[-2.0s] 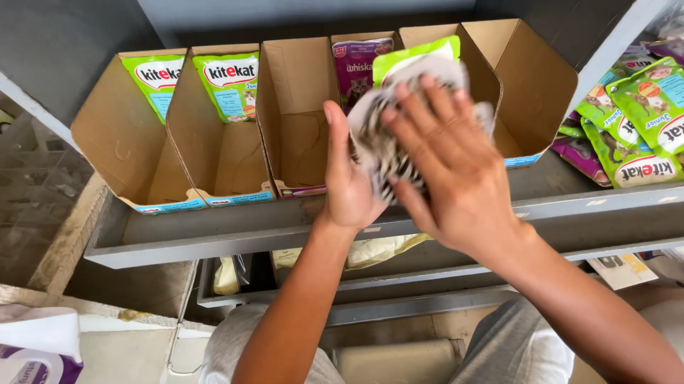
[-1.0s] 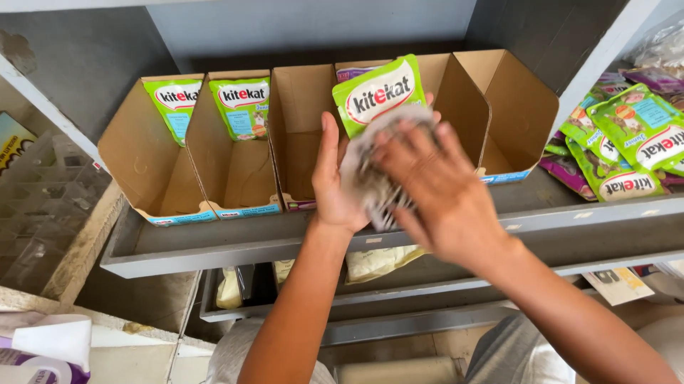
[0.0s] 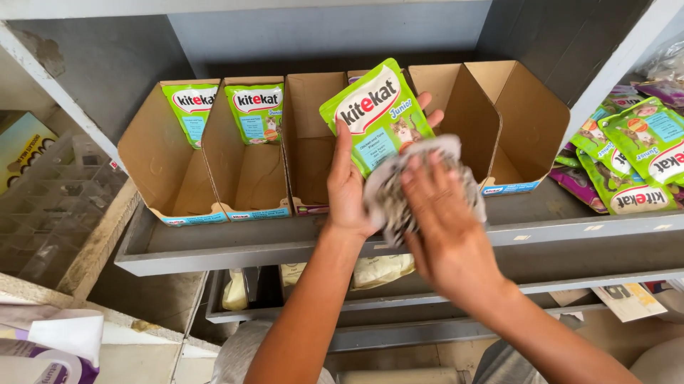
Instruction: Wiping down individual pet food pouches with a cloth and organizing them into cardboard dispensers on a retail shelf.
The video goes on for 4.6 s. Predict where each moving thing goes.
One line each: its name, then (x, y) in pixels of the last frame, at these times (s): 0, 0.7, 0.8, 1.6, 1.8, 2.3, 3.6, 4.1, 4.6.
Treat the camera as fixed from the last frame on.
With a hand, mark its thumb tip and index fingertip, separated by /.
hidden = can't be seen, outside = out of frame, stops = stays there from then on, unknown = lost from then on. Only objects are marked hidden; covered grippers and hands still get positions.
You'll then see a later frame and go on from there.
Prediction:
zebra-striped cloth: (415, 190) (414, 184) (427, 181) (436, 178) (477, 151) (401, 166) (429, 146) (411, 167) (422, 163)
green Kitekat Junior pouch: (378, 123) (379, 124) (380, 125) (389, 134) (397, 135) (422, 110) (394, 134) (425, 113) (415, 112)
left hand: (340, 120)/(399, 85) (339, 121)/(397, 87) (341, 120)/(405, 87) (352, 122)/(412, 94) (343, 125)/(407, 102) (338, 137)/(412, 129) (336, 137)/(430, 113) (346, 136)/(418, 130) (341, 137)/(423, 122)
right hand: (408, 232)/(408, 172) (421, 222)/(415, 166) (419, 219)/(417, 163) (445, 207)/(441, 156) (481, 193)/(482, 136) (390, 206)/(381, 153) (417, 169)/(423, 110) (404, 202)/(400, 139) (410, 198)/(419, 135)

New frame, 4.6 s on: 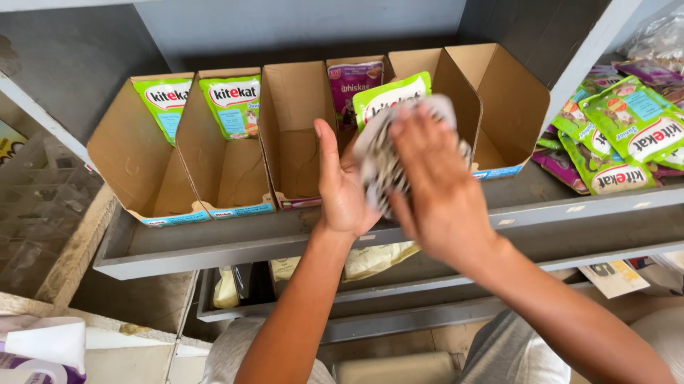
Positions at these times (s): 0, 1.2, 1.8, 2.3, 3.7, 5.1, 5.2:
zebra-striped cloth: (401, 155) (376, 145) (470, 145) (428, 166) (419, 135) (390, 169) (407, 151)
green Kitekat Junior pouch: (392, 102) (365, 88) (415, 126) (400, 128) (382, 135) (383, 107) (381, 109)
left hand: (318, 130)/(400, 112) (296, 120)/(368, 104) (395, 130)/(361, 74) (337, 118)/(399, 90) (313, 126)/(406, 89) (309, 127)/(381, 110) (317, 122)/(390, 87)
right hand: (391, 191)/(396, 125) (364, 184)/(361, 126) (443, 148)/(447, 146) (401, 170)/(419, 133) (406, 149)/(416, 98) (387, 200)/(383, 143) (395, 176)/(404, 118)

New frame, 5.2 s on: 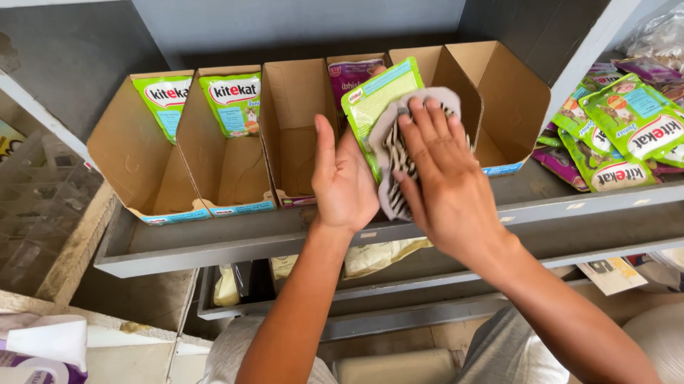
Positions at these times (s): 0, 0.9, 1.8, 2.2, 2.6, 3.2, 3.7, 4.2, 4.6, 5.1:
zebra-striped cloth: (408, 149) (409, 164) (404, 186) (404, 190) (411, 189) (426, 178) (419, 195) (454, 149) (403, 182) (396, 169)
green Kitekat Junior pouch: (383, 107) (384, 110) (380, 119) (383, 118) (368, 118) (371, 121) (372, 118) (381, 126) (379, 113) (391, 109)
left hand: (319, 120)/(392, 85) (349, 121)/(403, 111) (338, 119)/(405, 94) (342, 115)/(404, 93) (319, 114)/(384, 81) (319, 114)/(385, 78) (323, 117)/(383, 81) (333, 110)/(392, 77) (314, 116)/(390, 78) (326, 121)/(401, 84)
right hand: (397, 174)/(406, 116) (390, 194)/(394, 135) (392, 211)/(391, 154) (390, 232)/(371, 181) (404, 217)/(389, 168) (418, 203)/(411, 152) (408, 221)/(398, 171) (454, 168)/(454, 120) (398, 217)/(390, 159) (395, 201)/(378, 146)

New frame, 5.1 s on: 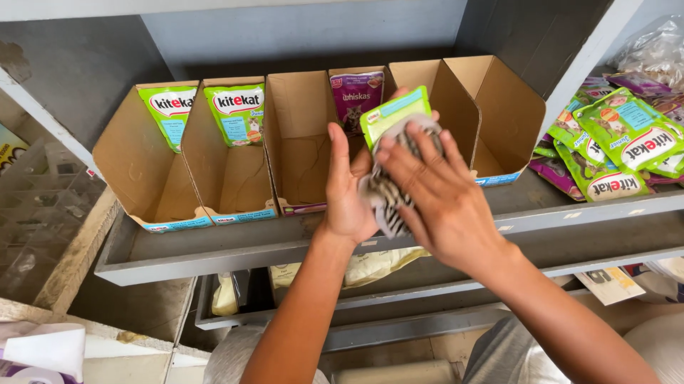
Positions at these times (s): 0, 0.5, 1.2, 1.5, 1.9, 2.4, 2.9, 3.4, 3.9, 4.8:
zebra-striped cloth: (401, 176) (389, 169) (400, 154) (424, 181) (476, 196) (457, 204) (434, 191) (316, 242) (290, 234) (290, 233)
green Kitekat Junior pouch: (395, 117) (386, 106) (383, 109) (409, 120) (459, 135) (424, 167) (235, 128) (191, 104) (228, 95) (270, 120)
left hand: (331, 128)/(406, 92) (318, 122)/(394, 84) (317, 136)/(406, 122) (364, 150)/(405, 88) (448, 165)/(438, 89) (412, 183)/(426, 114) (237, 135)/(210, 91) (165, 98)/(154, 58) (215, 77)/(198, 46) (254, 82)/(260, 80)
right hand: (399, 208)/(383, 154) (373, 209)/(366, 148) (393, 187)/(394, 119) (396, 191)/(408, 130) (470, 169)/(458, 153) (432, 195)/(428, 188) (441, 189)/(442, 205) (319, 262)/(295, 213) (266, 262)/(267, 200) (270, 270)/(271, 202)

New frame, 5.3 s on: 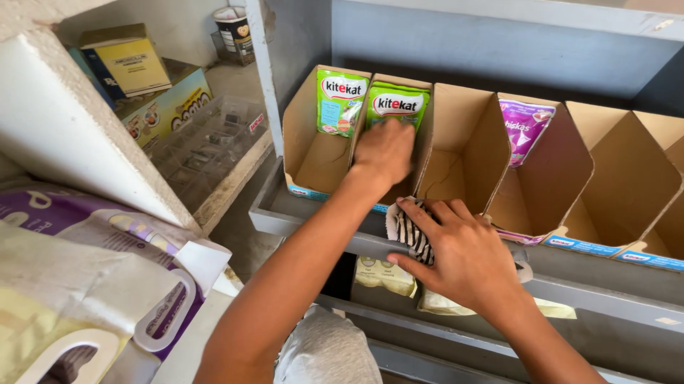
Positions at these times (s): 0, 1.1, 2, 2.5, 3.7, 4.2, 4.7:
zebra-striped cloth: (419, 231) (412, 232) (416, 230) (437, 235) (515, 370) (528, 374) (541, 378)
left hand: (392, 156)/(394, 148) (395, 171)/(410, 115) (349, 174)/(347, 180) (349, 177)/(349, 178) outside outside outside
right hand: (390, 257)/(407, 198) (390, 255)/(409, 194) (394, 249)/(417, 200) (419, 242)/(426, 208) (545, 350)/(503, 338) unknown

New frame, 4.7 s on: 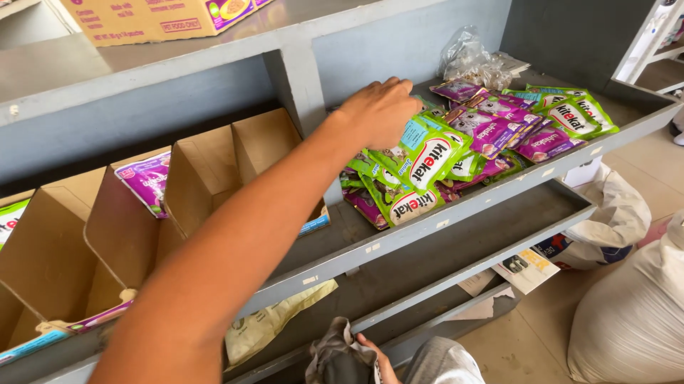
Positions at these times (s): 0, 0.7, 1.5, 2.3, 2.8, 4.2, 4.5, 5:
zebra-striped cloth: (342, 355) (356, 356) (242, 179) (140, 224) (139, 223) (137, 221) (137, 217) (144, 242)
green Kitekat Junior pouch: (420, 149) (158, 269) (155, 198) (75, 177) (83, 192) (89, 204) (114, 218) (94, 205)
left hand: (387, 114)/(409, 116) (179, 263)/(177, 255) (154, 219)/(169, 214) (66, 222)/(128, 187) (72, 243)/(139, 200) (76, 245)/(148, 192) (84, 240)/(163, 185) (61, 244)/(132, 200)
right hand: (349, 374)/(356, 340) (389, 343)/(386, 341) (218, 194)/(222, 182) (152, 303)/(129, 219) (140, 282)/(117, 217) (131, 250)/(111, 197) (133, 246)/(113, 196) (143, 268)/(122, 216)

